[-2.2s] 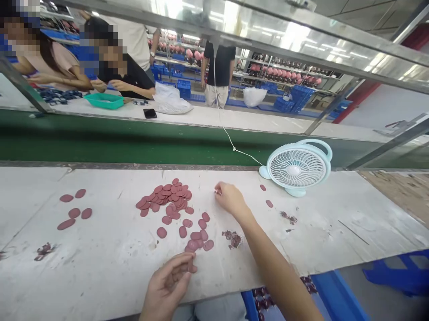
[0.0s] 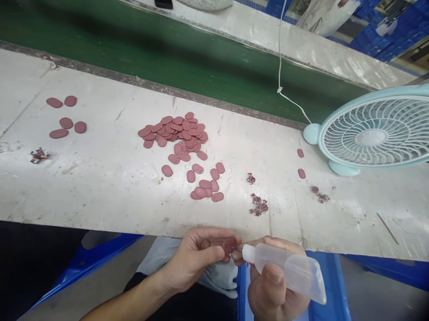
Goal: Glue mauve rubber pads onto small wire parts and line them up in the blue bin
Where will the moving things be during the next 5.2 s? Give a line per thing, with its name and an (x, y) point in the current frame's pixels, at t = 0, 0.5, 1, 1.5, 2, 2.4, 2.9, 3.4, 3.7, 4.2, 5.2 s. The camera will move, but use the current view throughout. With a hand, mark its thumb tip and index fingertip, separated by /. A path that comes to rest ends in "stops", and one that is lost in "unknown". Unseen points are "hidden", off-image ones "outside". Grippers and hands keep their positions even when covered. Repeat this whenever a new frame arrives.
translucent glue bottle: (285, 270) (288, 278) (295, 282) (309, 223) (305, 213) stops
mauve oval rubber pad: (230, 244) (229, 244) (230, 245) (225, 243) (224, 240) (223, 239) (231, 248) (233, 247) (233, 245) (236, 246) (261, 269)
small wire part: (263, 206) (263, 206) (263, 206) (263, 206) (264, 206) (273, 229) (240, 250) (241, 247) (241, 246) (243, 245) (265, 274)
left hand: (226, 251)/(233, 234) (226, 249)/(232, 233) (226, 248)/(233, 233) (222, 245)/(229, 231) (219, 241)/(226, 228) (222, 242)/(227, 228) (229, 256)/(227, 244) (231, 255)/(230, 261) (231, 251)/(230, 260) (235, 253)/(235, 259) unknown
right hand: (264, 261)/(267, 240) (273, 267)/(262, 238) (278, 274)/(274, 249) (318, 220)/(308, 206) (267, 209)/(269, 205) (271, 230)/(275, 224) (238, 255)/(238, 244) (239, 253)/(238, 245) (239, 252)/(238, 246) (241, 250)/(241, 246) (261, 271)/(260, 271)

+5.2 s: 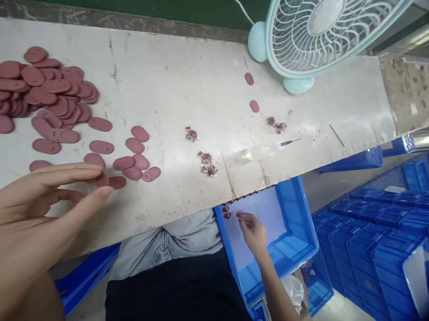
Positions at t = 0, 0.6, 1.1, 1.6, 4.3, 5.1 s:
mauve oval rubber pad: (239, 215) (234, 211) (231, 209) (231, 209) hidden hidden
mauve oval rubber pad: hidden hidden (114, 230) (151, 234) (161, 237) (144, 234)
small wire part: (243, 218) (237, 214) (231, 211) (231, 211) hidden hidden
right hand: (239, 217)/(240, 216) (232, 209)/(234, 207) (275, 202)/(258, 209) (272, 146)/(255, 142) unknown

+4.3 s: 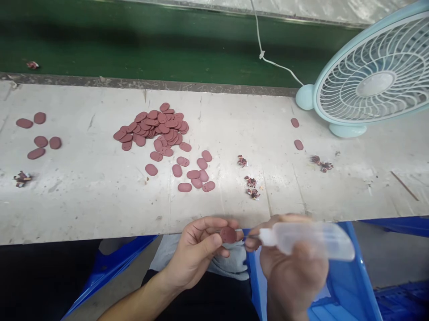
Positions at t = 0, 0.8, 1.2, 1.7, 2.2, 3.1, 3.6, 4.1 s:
mauve oval rubber pad: (228, 235) (215, 228) (222, 231) (228, 236) (229, 235) (238, 231) (290, 246) (272, 240)
small wire part: (253, 193) (252, 194) (244, 242) (235, 237) (234, 234) (243, 230) (293, 249) (274, 244)
left hand: (223, 236)/(226, 224) (209, 229)/(212, 219) (219, 239)/(218, 226) (226, 245)/(224, 243) (226, 243)/(226, 244) (223, 237)/(223, 229) (190, 193)/(189, 184) (194, 194)/(187, 184)

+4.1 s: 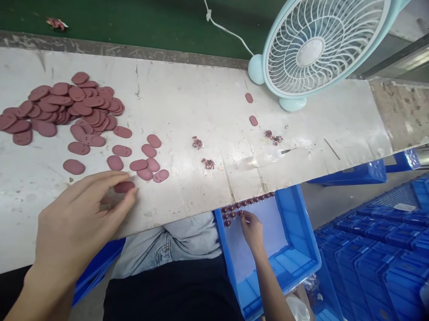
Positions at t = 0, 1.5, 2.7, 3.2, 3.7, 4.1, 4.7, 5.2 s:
translucent glue bottle: (263, 158) (263, 158) (263, 158) (263, 158) (257, 162) (205, 235) (182, 242) (194, 240)
mauve oval rubber pad: (124, 187) (82, 205) (75, 208) (66, 202) (137, 229) (143, 232) (135, 237) (139, 236)
small wire part: (57, 24) (88, 10) (167, 100) (198, 147) stops
left hand: (135, 187)/(129, 178) (101, 206)/(109, 191) (86, 204)/(98, 192) (68, 207)/(76, 193) (140, 228)/(148, 215) (151, 233)/(159, 215) (149, 240)/(159, 218) (152, 240)/(160, 219)
right hand: (241, 214)/(242, 212) (94, 41)/(96, 25) (158, 99)/(158, 98) (254, 156)/(235, 153) (267, 154)/(252, 151) (196, 239)/(196, 208) (173, 232)/(175, 214) (185, 232)/(188, 212)

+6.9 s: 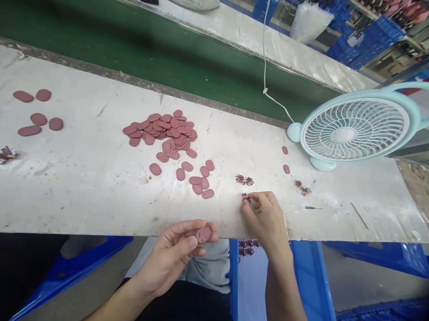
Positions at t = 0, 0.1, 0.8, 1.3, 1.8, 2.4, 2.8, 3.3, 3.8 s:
mauve oval rubber pad: (204, 235) (201, 232) (213, 244) (217, 243) (221, 237) (273, 255) (249, 263) (245, 261) (245, 260)
mauve oval rubber pad: (208, 193) (208, 193) (208, 193) (208, 193) (208, 193) (210, 202) (211, 208) (208, 210) (203, 213)
small wire part: (247, 198) (246, 201) (223, 245) (223, 241) (228, 237) (278, 260) (252, 269) (248, 266) (247, 266)
left hand: (199, 235)/(206, 223) (198, 234)/(204, 223) (211, 254)/(210, 243) (212, 248)/(214, 253) (218, 244)/(219, 243) (213, 207)/(221, 202) (218, 214)/(226, 207) (211, 222)/(217, 221) (206, 219)/(216, 200)
right hand: (247, 199)/(246, 195) (245, 204)/(248, 203) (221, 250)/(216, 239) (222, 246)/(220, 241) (228, 241)/(226, 235) (277, 261)/(275, 257) (251, 266)/(250, 263) (245, 263)/(246, 260) (245, 261)/(247, 260)

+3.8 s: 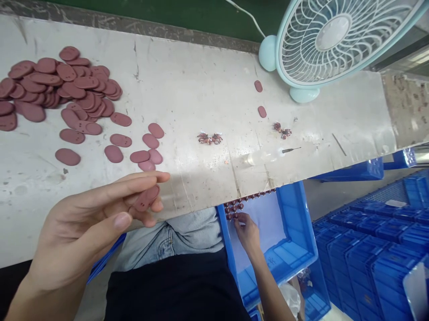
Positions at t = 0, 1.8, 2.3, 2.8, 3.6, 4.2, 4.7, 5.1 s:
translucent glue bottle: (263, 156) hidden hidden (254, 225) (254, 154) stops
mauve oval rubber pad: (145, 198) (184, 217) (183, 218) (183, 216) (140, 189) (137, 184) (131, 188) (148, 196)
small wire part: hidden outside outside outside outside outside (142, 179) (180, 199)
left hand: (139, 208)/(151, 177) (176, 220)/(186, 204) (175, 221)/(185, 203) (175, 218)/(185, 202) (114, 191)/(143, 177) (103, 187)/(138, 173) (106, 191)/(133, 173) (129, 206)/(141, 187)

